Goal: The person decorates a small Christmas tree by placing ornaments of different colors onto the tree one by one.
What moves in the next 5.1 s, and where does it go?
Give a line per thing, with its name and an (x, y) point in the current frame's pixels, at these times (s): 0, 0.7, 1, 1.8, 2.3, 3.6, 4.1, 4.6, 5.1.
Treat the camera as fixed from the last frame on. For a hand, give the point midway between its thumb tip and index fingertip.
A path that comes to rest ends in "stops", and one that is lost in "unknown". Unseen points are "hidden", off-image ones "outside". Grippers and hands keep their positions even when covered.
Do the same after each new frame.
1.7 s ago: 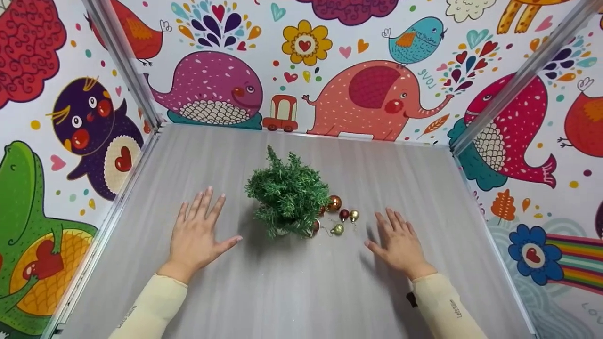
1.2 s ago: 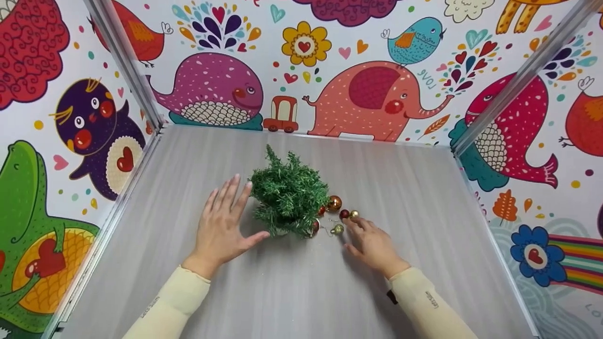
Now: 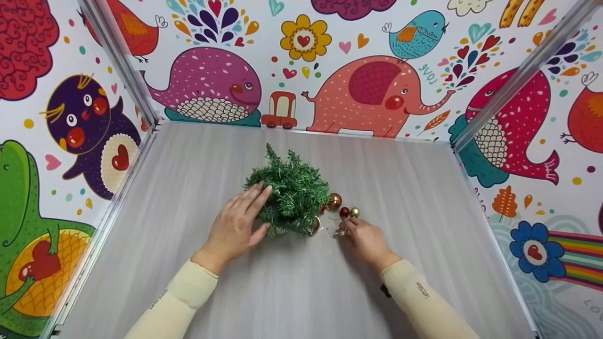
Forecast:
small gold ball ornament: (341, 231) (333, 236) (314, 238) (292, 237) (287, 236) (286, 240) (281, 245) hidden hidden
left hand: (270, 211) (271, 211) (271, 211) (266, 228) (277, 245) (273, 246) (265, 246) stops
right hand: (342, 235) (332, 239) (314, 242) (293, 242) (288, 242) (287, 245) (281, 250) (271, 248) (269, 247)

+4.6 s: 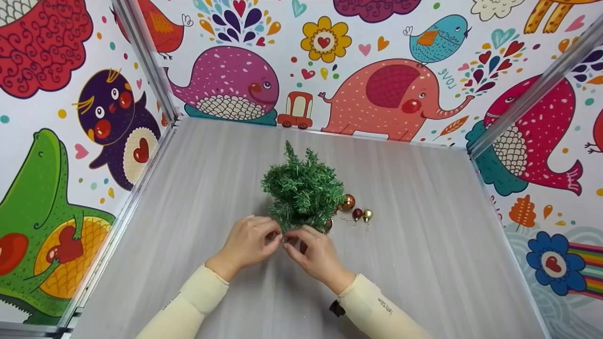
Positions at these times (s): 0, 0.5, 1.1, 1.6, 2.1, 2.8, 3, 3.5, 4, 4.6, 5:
left hand: (279, 240) (279, 241) (274, 236) (275, 228) (275, 231) (274, 237) (272, 235) (274, 231) (275, 228) (275, 234) (274, 226)
right hand: (285, 244) (283, 243) (287, 237) (289, 230) (290, 230) (289, 239) (290, 238) (290, 232) (292, 231) (290, 234) (295, 237)

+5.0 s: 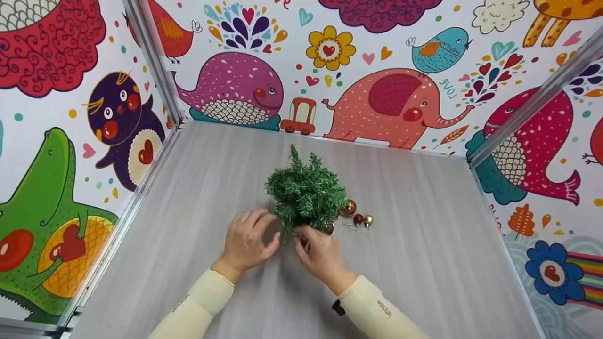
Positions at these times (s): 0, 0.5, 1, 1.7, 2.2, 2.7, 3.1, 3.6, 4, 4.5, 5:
small gold ball ornament: (368, 220) (368, 220) (368, 220) (370, 222) (371, 222) (374, 223) (375, 218) (356, 217) (333, 222) (318, 223) (312, 224)
left hand: (277, 228) (285, 221) (284, 224) (284, 224) (285, 224) (284, 225) (283, 224) (284, 224) (286, 223) (296, 224) (304, 231)
right hand: (297, 240) (352, 242) (376, 224) (369, 225) (371, 227) (373, 226) (374, 222) (356, 222) (332, 227) (317, 228) (311, 229)

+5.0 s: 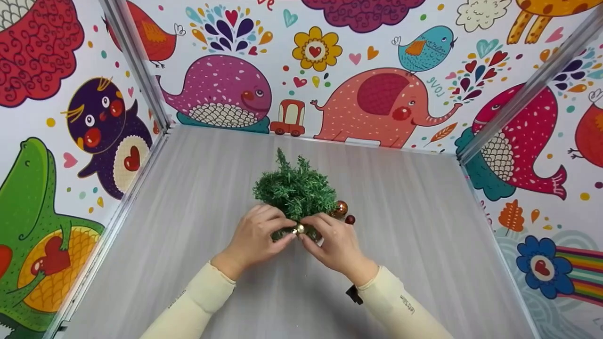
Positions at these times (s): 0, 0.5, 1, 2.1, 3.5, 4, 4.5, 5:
small gold ball ornament: (300, 229) (296, 234) (292, 240) (295, 227) (295, 225) (295, 223) hidden hidden
left hand: (293, 235) (292, 231) (293, 230) (289, 219) (287, 218) (289, 215) (294, 210) (296, 211)
right hand: (301, 233) (299, 233) (296, 235) (302, 219) (303, 221) (318, 222) (352, 221) (357, 224)

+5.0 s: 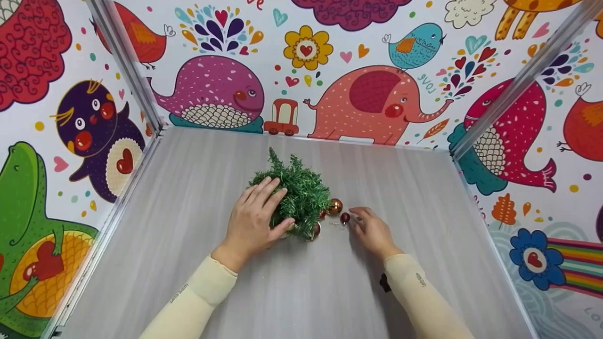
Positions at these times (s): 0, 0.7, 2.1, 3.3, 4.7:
small dark red ball ornament: (345, 218) (344, 218) (345, 219) (343, 218) (295, 228)
left hand: (289, 210) (288, 211) (271, 212) (271, 213) (285, 227)
right hand: (352, 221) (346, 222) (345, 223) (345, 222) (302, 231)

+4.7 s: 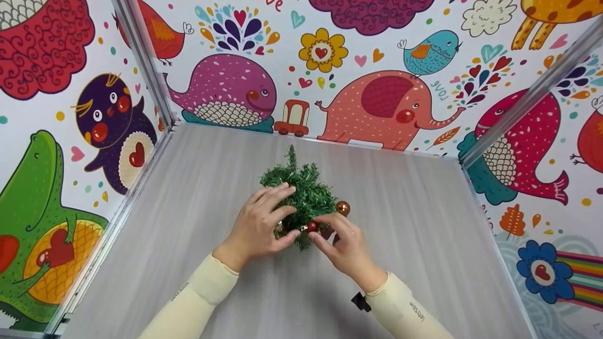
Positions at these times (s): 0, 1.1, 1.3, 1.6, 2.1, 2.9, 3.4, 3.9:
small dark red ball ornament: (311, 226) (309, 243) (299, 247) (301, 244) (297, 246) (300, 242) stops
left hand: (295, 226) (294, 235) (294, 238) (295, 238) (293, 240) (291, 235) (291, 232) (292, 230)
right hand: (312, 231) (308, 248) (308, 247) (301, 246) (302, 247) (308, 241) stops

